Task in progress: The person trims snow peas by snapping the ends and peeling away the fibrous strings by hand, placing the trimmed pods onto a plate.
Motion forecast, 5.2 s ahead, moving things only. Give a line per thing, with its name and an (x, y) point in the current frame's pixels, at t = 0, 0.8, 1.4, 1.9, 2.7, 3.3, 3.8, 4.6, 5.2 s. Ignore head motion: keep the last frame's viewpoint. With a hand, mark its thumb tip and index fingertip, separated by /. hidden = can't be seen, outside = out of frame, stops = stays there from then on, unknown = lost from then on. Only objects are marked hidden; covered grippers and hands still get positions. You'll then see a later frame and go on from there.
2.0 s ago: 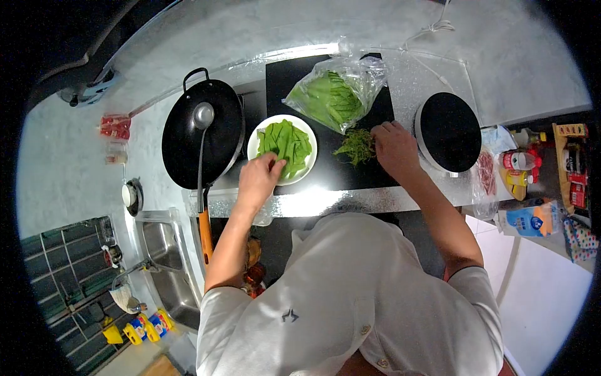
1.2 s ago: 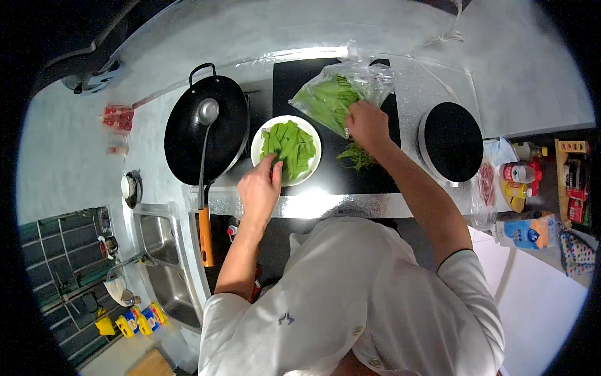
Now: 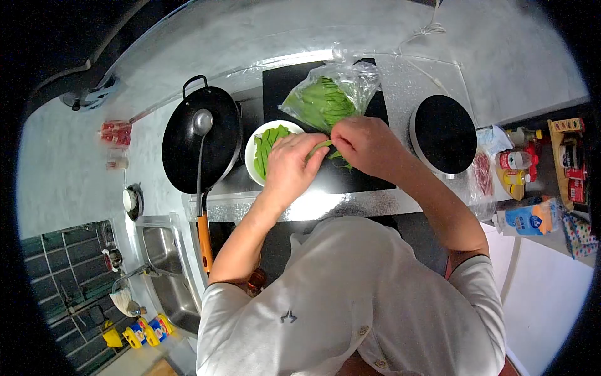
green snow pea pod: (319, 147) (327, 140) (291, 140) (302, 142) (307, 148) (267, 145) (279, 151) hidden hidden
left hand: (324, 149)/(321, 143) (323, 144)/(322, 144) (280, 125)/(285, 124) (295, 129)/(297, 126) (318, 150)/(319, 149) (260, 130)/(269, 127) (276, 150)/(277, 144) (283, 168)/(281, 161) (283, 170)/(281, 163)
right hand: (337, 139)/(342, 140) (335, 140)/(334, 142) (359, 158)/(358, 158) (315, 157)/(316, 156) (329, 152)/(333, 151) (364, 159)/(366, 156) (371, 147)/(369, 143) (344, 100)/(347, 97) (341, 91)/(343, 88)

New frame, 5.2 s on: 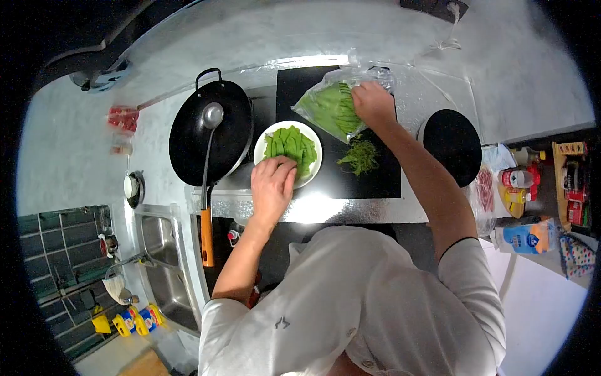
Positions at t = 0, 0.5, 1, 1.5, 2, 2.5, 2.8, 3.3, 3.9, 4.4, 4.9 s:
green snow pea pod: hidden (348, 125) (349, 128) (346, 135) (357, 146) (391, 149) (386, 141) (372, 138) (352, 145) (345, 142) (339, 140)
left hand: (293, 171)/(292, 164) (334, 140)/(332, 124) (335, 146)/(336, 140) (335, 145)/(336, 143) (333, 138)/(335, 135) (351, 150)/(352, 146) (361, 158)/(363, 149) (370, 146)/(367, 137) (347, 148)/(344, 144) (346, 148)/(343, 143) (339, 142)/(339, 141)
right hand: (356, 98)/(357, 95) (360, 117)/(355, 118) (359, 122)/(354, 120) (347, 134)/(352, 144) (358, 153)/(371, 156) (390, 160)/(395, 165) (386, 153)/(390, 162) (373, 147)/(381, 148) (360, 143)/(361, 140) (356, 145)/(359, 147) (349, 147)/(347, 149)

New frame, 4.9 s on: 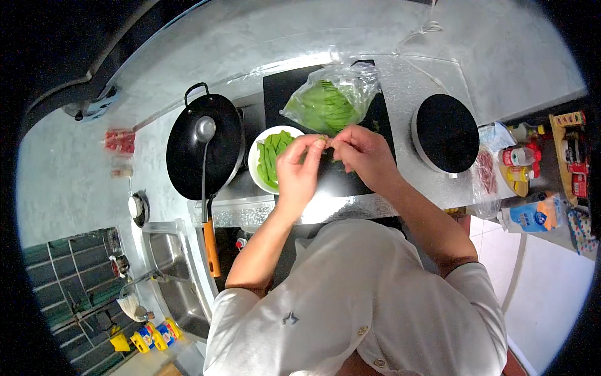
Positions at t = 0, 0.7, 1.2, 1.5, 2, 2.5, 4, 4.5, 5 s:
green snow pea pod: (324, 140) (301, 145) (296, 144) (267, 150) hidden hidden hidden hidden hidden
green snow pea pod: hidden hidden hidden hidden hidden hidden hidden (350, 164) (338, 156)
left hand: (323, 142)/(324, 141) (291, 135)/(302, 134) (286, 134)/(297, 132) (260, 147)/(263, 142) (289, 167)/(288, 154) (306, 192)/(300, 183) (298, 185)/(299, 176) (345, 167)/(342, 161) (330, 162)/(330, 158)
right hand: (335, 146)/(334, 149) (342, 154)/(342, 150) (328, 159)/(333, 157) (361, 156)/(363, 153) (367, 155)/(369, 151) (342, 160)/(344, 157) (351, 114)/(352, 113) (360, 162)/(361, 157) (349, 153)/(349, 150)

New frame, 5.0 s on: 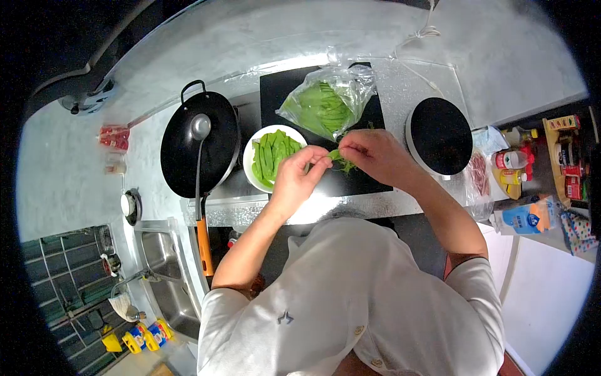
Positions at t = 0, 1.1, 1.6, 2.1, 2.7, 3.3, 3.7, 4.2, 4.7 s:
green snow pea pod: (334, 155) (313, 152) (305, 143) (321, 131) (324, 143) (302, 159) (292, 159) hidden hidden
left hand: (327, 161)/(327, 157) (306, 133)/(308, 132) (290, 123)/(296, 124) (307, 135)/(312, 133) (327, 161)/(320, 165) (301, 178)/(292, 184) (288, 175)/(285, 177) (284, 177)/(278, 178) (283, 188)/(280, 187)
right hand: (345, 152)/(346, 149) (347, 146)/(346, 148) (354, 154)/(358, 153) (331, 152)/(334, 149) (333, 165)/(340, 164) (374, 145)/(374, 142) (363, 155)/(366, 155) (336, 125)/(339, 121) (338, 122)/(341, 118)

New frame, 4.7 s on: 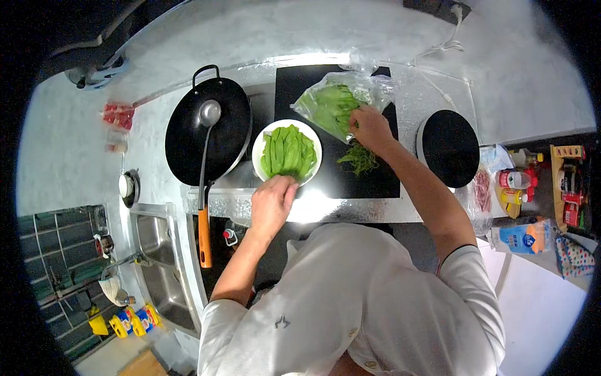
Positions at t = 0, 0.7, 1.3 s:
left hand: (294, 185)/(290, 183) (340, 150)/(345, 150) (342, 172)/(342, 169)
right hand: (354, 124)/(357, 121) (345, 157)/(341, 166) (354, 167)/(357, 164)

